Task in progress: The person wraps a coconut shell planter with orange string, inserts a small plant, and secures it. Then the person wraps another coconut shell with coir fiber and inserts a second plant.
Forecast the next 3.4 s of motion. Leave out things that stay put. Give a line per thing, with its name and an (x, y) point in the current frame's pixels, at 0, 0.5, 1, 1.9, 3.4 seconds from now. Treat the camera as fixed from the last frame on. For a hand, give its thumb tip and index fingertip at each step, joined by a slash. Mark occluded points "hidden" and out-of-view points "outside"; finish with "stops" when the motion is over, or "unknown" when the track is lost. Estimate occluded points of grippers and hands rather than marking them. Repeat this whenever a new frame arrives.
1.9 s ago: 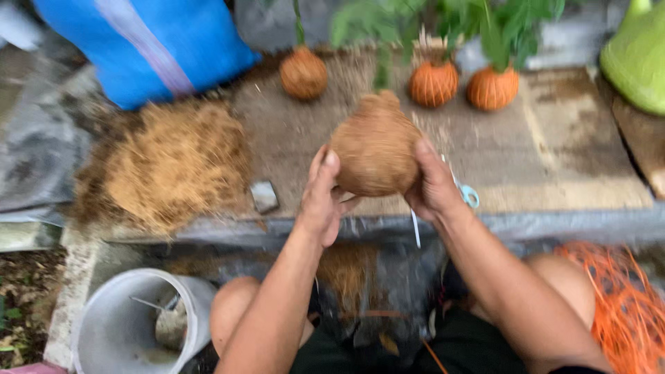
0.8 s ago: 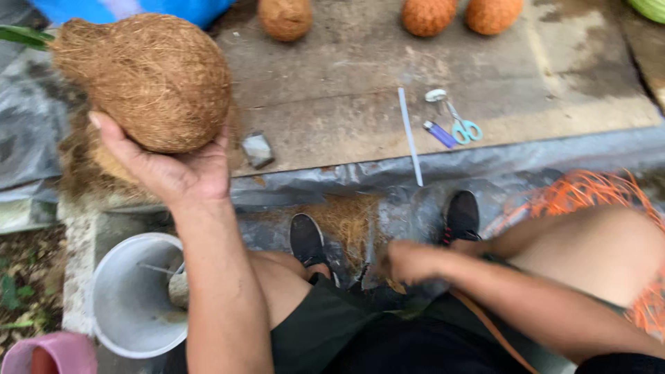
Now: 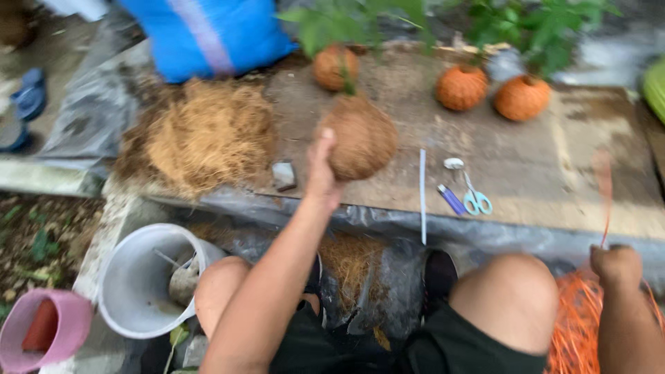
large brown coir-wrapped planter: (359, 138) (359, 167) (383, 169) (442, 131) (595, 138)
small grey stone: (283, 175) (283, 175) (283, 175) (283, 175) (368, 141)
left hand: (329, 134)/(327, 131) (341, 155)/(334, 160) (358, 160)/(345, 170) (396, 142)/(372, 107) (367, 170)/(357, 130)
right hand: (581, 232)/(602, 236) (431, 193)/(434, 184) (441, 194)/(443, 189) (449, 130)/(439, 131) (635, 112)/(610, 95)

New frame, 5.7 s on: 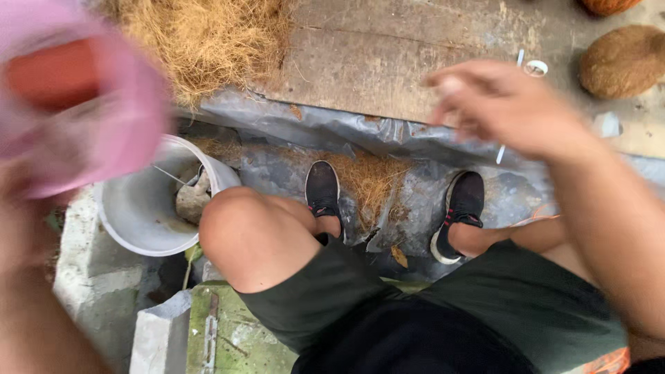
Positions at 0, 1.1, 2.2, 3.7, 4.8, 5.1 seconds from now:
pink plastic tub: (78, 99) (429, 195) (381, 162) stops
spool of red-brown thread: (57, 73) (432, 199) (423, 186) stops
clump of golden coir fiber: hidden hidden hidden hidden outside (187, 10)
small tuft of coir fiber: (374, 175) (374, 175) (349, 144) hidden hidden hidden
left hand: (20, 176)/outside (286, 36)/(281, 7) (186, 7)/outside outside outside outside/(1, 57)
right hand: (450, 87)/(433, 78) (455, 195)/(452, 197) (376, 159)/(375, 154) (199, 59)/(181, 17) (212, 34)/(198, 14) (231, 44)/(226, 47)

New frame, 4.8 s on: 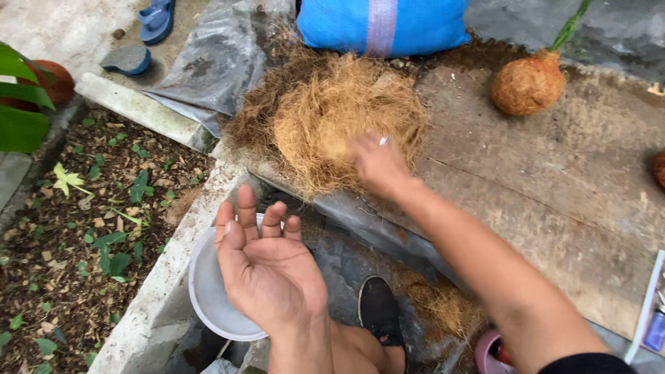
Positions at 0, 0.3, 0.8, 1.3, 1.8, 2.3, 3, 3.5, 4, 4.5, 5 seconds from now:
clump of golden coir fiber: (343, 125) (339, 125) (359, 118) (375, 157) (391, 146) (382, 138) (342, 114) outside (280, 10) outside (450, 101)
left hand: (230, 231)/(227, 199) (232, 225)/(231, 198) (265, 193)/(266, 181) (357, 185)/(345, 194) (360, 165)/(301, 168) (321, 148)/(320, 134) (296, 139)/(290, 122) outside (235, 36)/outside outside (391, 116)/(369, 62)
right hand: (361, 159)/(354, 139) (366, 161)/(358, 160) (414, 115)/(407, 98) (443, 214)/(418, 198) (419, 144)/(425, 133) (429, 145)/(428, 140) (646, 95)/(635, 65) (431, 54)/(416, 59) (360, 89)/(372, 84) (418, 82)/(423, 90) (542, 111)/(495, 98)

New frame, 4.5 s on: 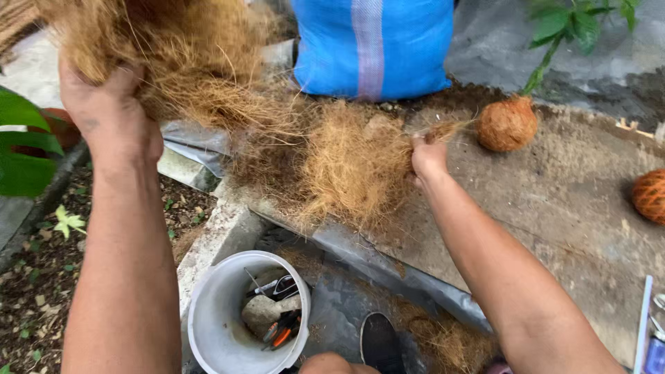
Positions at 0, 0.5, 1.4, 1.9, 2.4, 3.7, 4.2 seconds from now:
clump of golden coir fiber: (171, 47) (436, 148) (542, 192) outside outside (581, 276) (566, 290)
left hand: (140, 67)/(102, 20) (384, 162)/(362, 115) (469, 197)/(438, 160) (349, 148)/(366, 123) (365, 141)/(299, 157) (538, 289)/(524, 260) (574, 297)/(537, 277)
right hand: (406, 127)/(412, 132) (515, 158)/(475, 145) (596, 205)/(568, 195) outside outside (623, 299)/(625, 264) (620, 283)/(600, 255)

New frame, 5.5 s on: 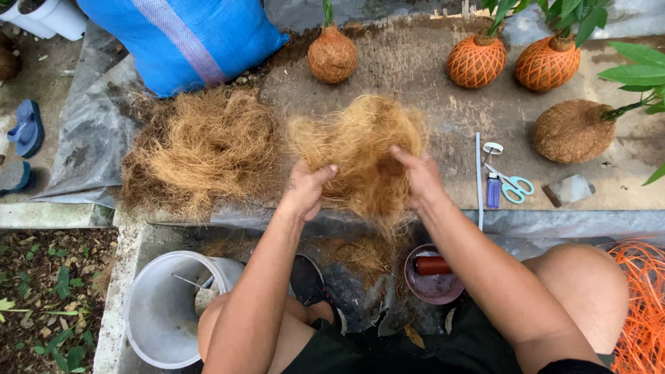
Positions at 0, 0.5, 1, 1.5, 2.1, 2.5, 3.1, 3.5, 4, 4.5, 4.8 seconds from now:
clump of golden coir fiber: (364, 156) (375, 166) (355, 177) (355, 173) (350, 197) (351, 207) (358, 201) (362, 188) (326, 131) (352, 128) (354, 153)
left hand: (335, 168)/(331, 153) (323, 146)/(297, 122) (318, 142)/(324, 162) (332, 157)/(314, 182) (342, 190)/(344, 173) (345, 194)/(346, 180) (353, 178)/(351, 170) (341, 167)/(342, 160) (291, 131)/(304, 124) (320, 148)/(320, 145) (328, 180)/(314, 180)
right hand: (392, 150)/(399, 135) (398, 154)/(396, 128) (372, 170)/(372, 155) (383, 170)/(380, 145) (379, 168)/(374, 142) (367, 180)/(362, 164) (381, 146)/(381, 144) (385, 157)/(380, 137) (420, 137)/(385, 138) (390, 138)/(401, 115) (385, 161)/(390, 151)

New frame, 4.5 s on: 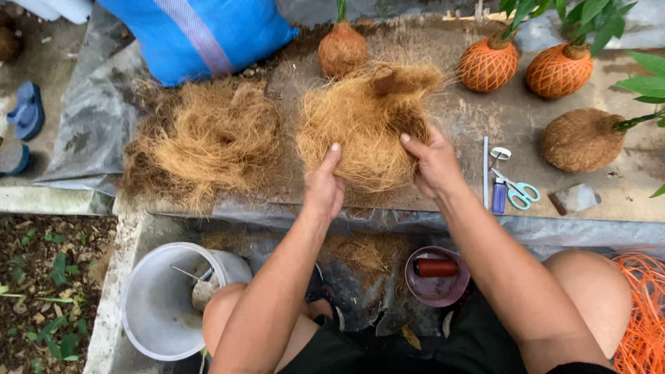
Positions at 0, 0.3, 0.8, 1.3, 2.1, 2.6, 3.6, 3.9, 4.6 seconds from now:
clump of golden coir fiber: (364, 127) (363, 152) (358, 161) (369, 166) (356, 164) (368, 168) stops
left hand: (330, 145)/(329, 142) (335, 178)/(320, 177) (384, 172)/(361, 149) (386, 168)/(372, 153) (396, 185)/(403, 164) (376, 160)/(366, 137) (390, 165)/(369, 136) (388, 164)/(366, 136) (404, 173)/(376, 137)
right hand: (402, 138)/(414, 115) (394, 162)/(399, 152) (389, 160)/(392, 152) (399, 135)/(407, 132) (348, 129)/(352, 129) (391, 141)/(399, 136) (387, 126)/(401, 124) (399, 130)/(420, 146) (401, 148)/(401, 152)

